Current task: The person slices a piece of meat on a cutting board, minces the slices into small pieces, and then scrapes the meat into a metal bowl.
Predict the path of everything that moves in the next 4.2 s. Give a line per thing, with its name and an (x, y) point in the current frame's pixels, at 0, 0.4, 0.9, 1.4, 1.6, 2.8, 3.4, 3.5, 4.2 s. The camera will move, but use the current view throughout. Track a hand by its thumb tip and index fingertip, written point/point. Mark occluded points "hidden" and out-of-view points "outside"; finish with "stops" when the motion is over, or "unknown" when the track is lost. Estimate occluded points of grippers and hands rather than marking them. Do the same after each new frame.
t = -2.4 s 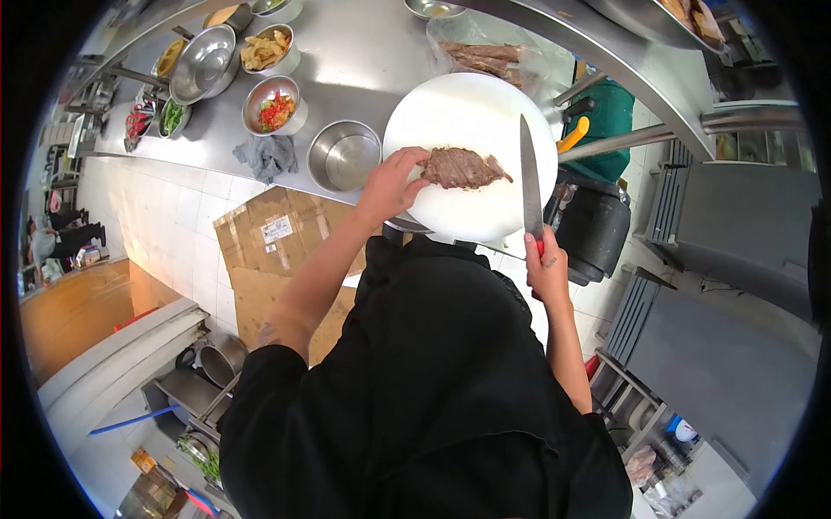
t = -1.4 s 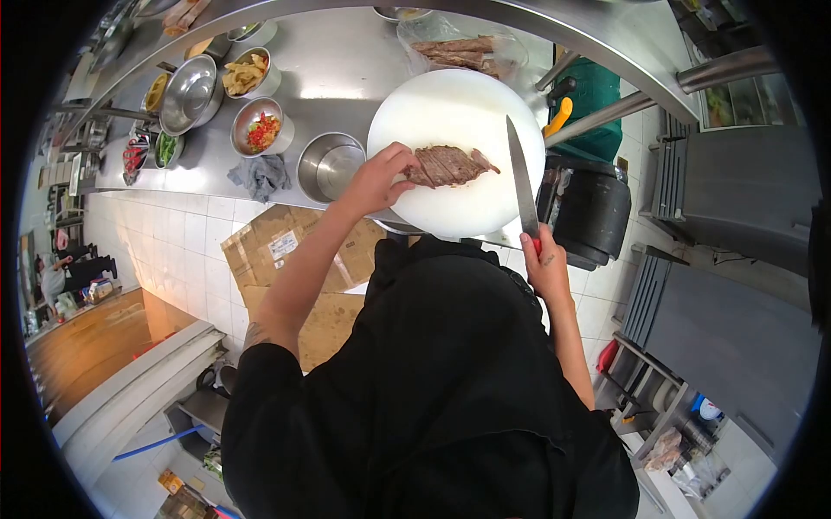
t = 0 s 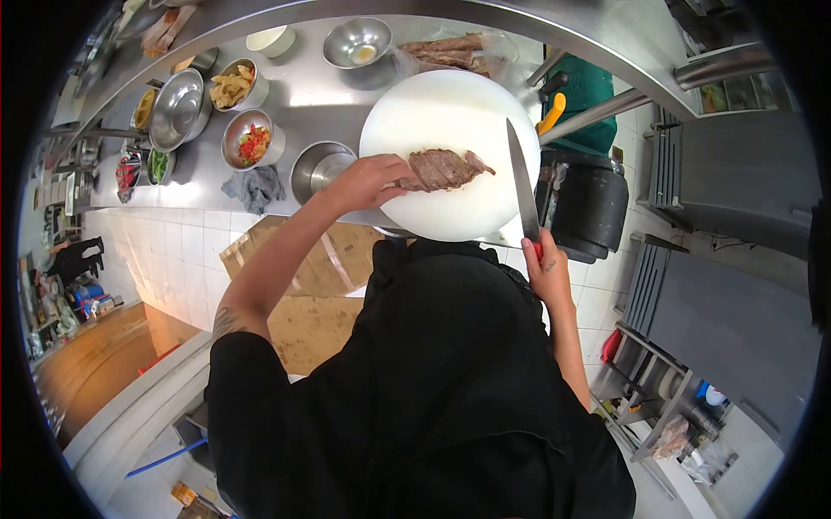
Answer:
red-handled chef's knife: (525, 195) (536, 197) (541, 204) (537, 195) (532, 196) (523, 196) stops
short browned meat end slice: (409, 184) (388, 139) (402, 116) (401, 117) (403, 118) (401, 108) stops
pink meat slice: hidden hidden hidden hidden hidden (421, 176) (409, 173) (393, 149) (386, 123)
left hand: (400, 195)/(411, 176) (375, 149)/(381, 135) (395, 116)/(397, 105) (394, 124)/(408, 109) (393, 121)/(404, 109) (410, 173)/(413, 160) (396, 173)/(400, 160) (383, 149)/(385, 139) (402, 154)/(411, 141)

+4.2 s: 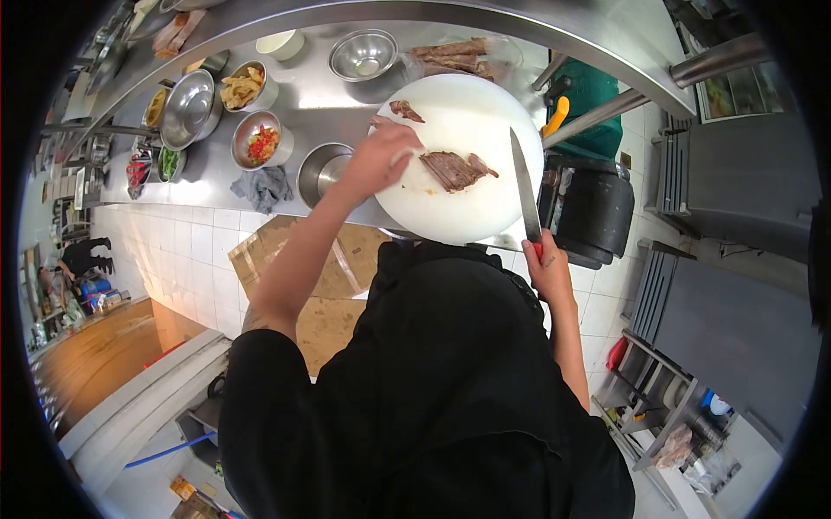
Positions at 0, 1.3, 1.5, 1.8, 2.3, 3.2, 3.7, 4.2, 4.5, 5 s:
pink meat slice: hidden (437, 177) (437, 178) (397, 157) (384, 142) stops
pink meat slice: hidden hidden hidden hidden hidden (450, 176) (387, 165) (378, 162) stops
left hand: (406, 156)/(415, 143) (423, 176)/(427, 165) (423, 178)/(428, 166) (388, 161)/(384, 145) (392, 148)/(399, 128) (430, 173)/(436, 164) (376, 167)/(371, 153) (433, 172)/(450, 158) (440, 170)/(454, 160) (442, 168)/(450, 163)

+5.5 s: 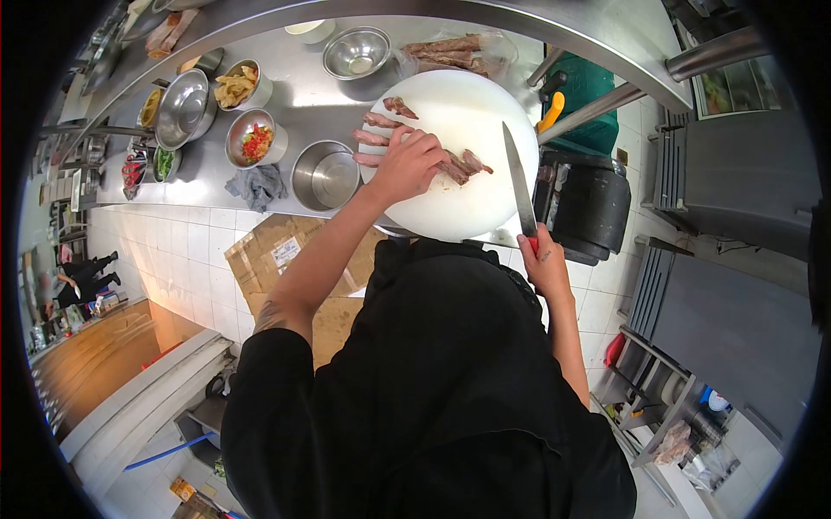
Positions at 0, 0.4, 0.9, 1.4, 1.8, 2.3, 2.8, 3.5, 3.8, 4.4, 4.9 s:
red-handled chef's knife: (522, 195) (521, 193) (520, 193) (521, 194) (520, 193) (521, 193) (521, 193) (494, 187) (496, 197) (490, 191) (495, 200)
large piece of cooked meat: (460, 163) (460, 163) (460, 163) (457, 175) (460, 180) (460, 180) (456, 176) (470, 180) stops
pink meat slice: (451, 170) (392, 186) (389, 185) stops
left hand: (432, 171)/(443, 162) (393, 191)/(387, 183) (420, 176)/(426, 158) (451, 179)/(455, 172) (471, 168)/(477, 161) (458, 167)/(471, 163) (445, 181)/(461, 164) (459, 181)/(467, 177) (457, 178)/(463, 175) stops
right hand: (520, 237)/(530, 236) (520, 237)/(530, 233) (521, 236)/(530, 234) (521, 237)/(530, 234) (522, 235)/(531, 232) (523, 235)/(531, 232) (523, 235)/(531, 232) (513, 222)/(523, 222) (521, 236)/(531, 234) (511, 225)/(520, 221) (520, 239)/(530, 236)

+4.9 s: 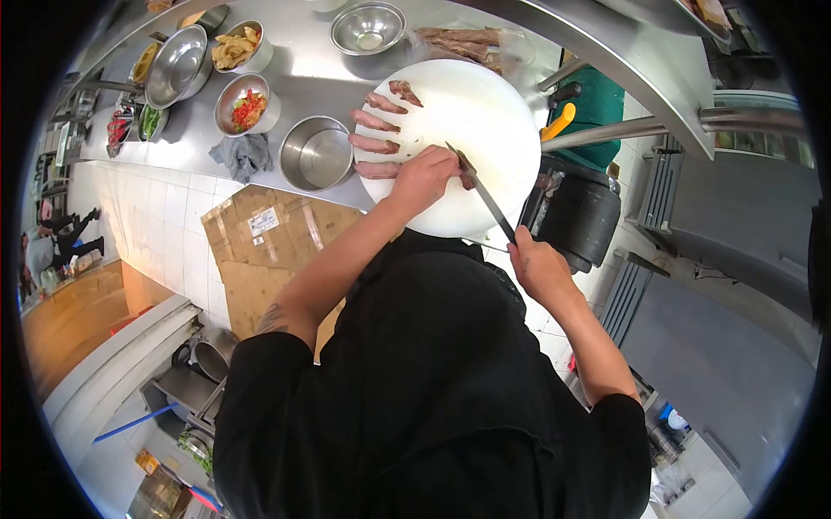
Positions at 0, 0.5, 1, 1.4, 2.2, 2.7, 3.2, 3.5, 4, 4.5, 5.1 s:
red-handled chef's knife: (491, 204) (478, 191) (482, 195) (495, 195) (510, 196) (519, 186) (519, 190) (518, 185) (493, 186) (491, 200) (490, 201)
large piece of cooked meat: (466, 176) (470, 173) (471, 169) (467, 170) (467, 167) (475, 154) stops
pink meat slice: (378, 170) (378, 170) (378, 170) (378, 170) (378, 170) (378, 170) (393, 179) (454, 180) (467, 177) stops
left hand: (448, 172)/(455, 171) (447, 172)/(454, 172) (468, 193)/(465, 178) (462, 192)/(460, 179) (460, 190)/(452, 166) (457, 185)/(454, 159) (383, 185)/(397, 175) (436, 175)/(458, 171) (457, 181)/(467, 179) (456, 177)/(458, 174) (453, 176)/(457, 175)
right hand: (511, 247)/(521, 244) (492, 231)/(505, 226) (498, 234)/(508, 231) (507, 242)/(517, 239) (524, 235)/(529, 224) (532, 228)/(537, 216) (520, 233)/(528, 221) (526, 232)/(534, 217) (514, 230)/(524, 227) (512, 243)/(522, 240) (511, 244)/(521, 240)

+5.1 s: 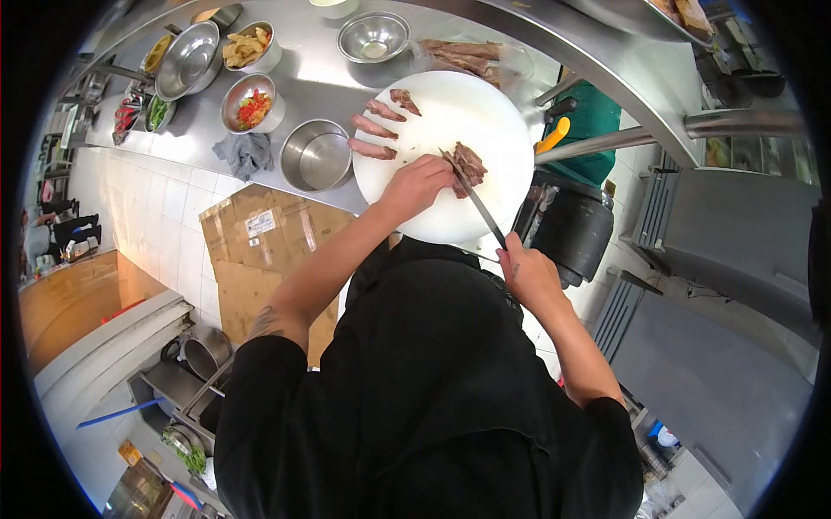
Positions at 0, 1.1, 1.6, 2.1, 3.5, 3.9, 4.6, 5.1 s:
red-handled chef's knife: (482, 209) (471, 193) (510, 187) (509, 191) (464, 212) (458, 202) (511, 194) (498, 190)
pink meat slice: (371, 149) (371, 149) (376, 151) (443, 191) (445, 192) (443, 190) hidden hidden
pink meat slice: (458, 186) (454, 181) (453, 169) (453, 169) (453, 169) (453, 169) hidden hidden
left hand: (447, 184)/(451, 182) (441, 182)/(449, 180) (369, 159)/(382, 149) (436, 192)/(449, 187) (433, 191)/(438, 192) (435, 191)/(436, 190) (444, 196)/(481, 160) (473, 194)/(461, 143)
right hand: (500, 252)/(510, 248) (482, 233)/(496, 232) (513, 237)/(521, 223) (513, 227)/(523, 228) (482, 252)/(493, 249) (470, 244)/(482, 239) (508, 237)/(515, 232) (505, 230)/(508, 217)

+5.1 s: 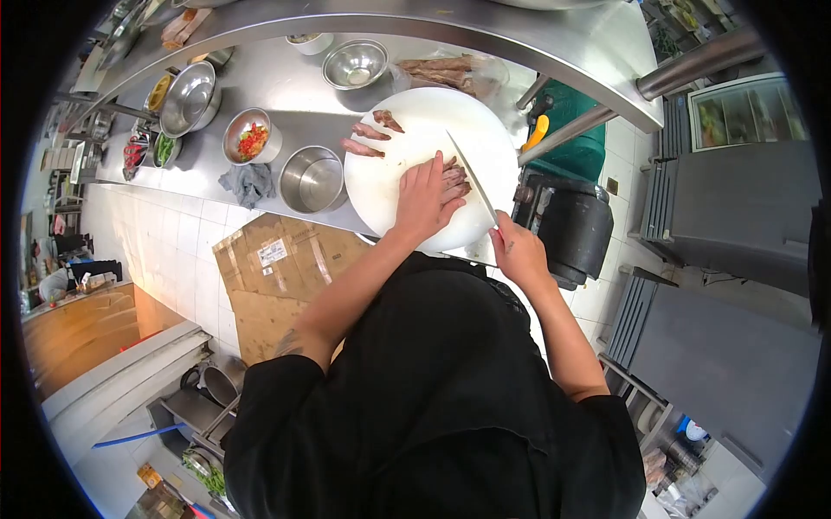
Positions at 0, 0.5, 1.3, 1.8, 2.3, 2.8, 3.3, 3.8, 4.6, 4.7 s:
red-handled chef's knife: (482, 193) (480, 187) (480, 192) (485, 200) (476, 190) (466, 177) (459, 180) (473, 197) (477, 207) (473, 203)
left hand: (460, 201)/(442, 153) (459, 195)/(451, 171) (459, 194)/(454, 178) (458, 196)/(452, 178) (456, 198)/(451, 179) (453, 197)/(448, 179) (451, 198)/(446, 181) stops
right hand: (493, 232)/(496, 218) (495, 224)/(504, 220) (496, 227)/(504, 223) (504, 236)/(512, 232) (496, 225)/(507, 220) (483, 210)/(493, 204) (473, 212)/(482, 203) (494, 234)/(511, 233) (500, 243)/(514, 241) (494, 239)/(507, 237)

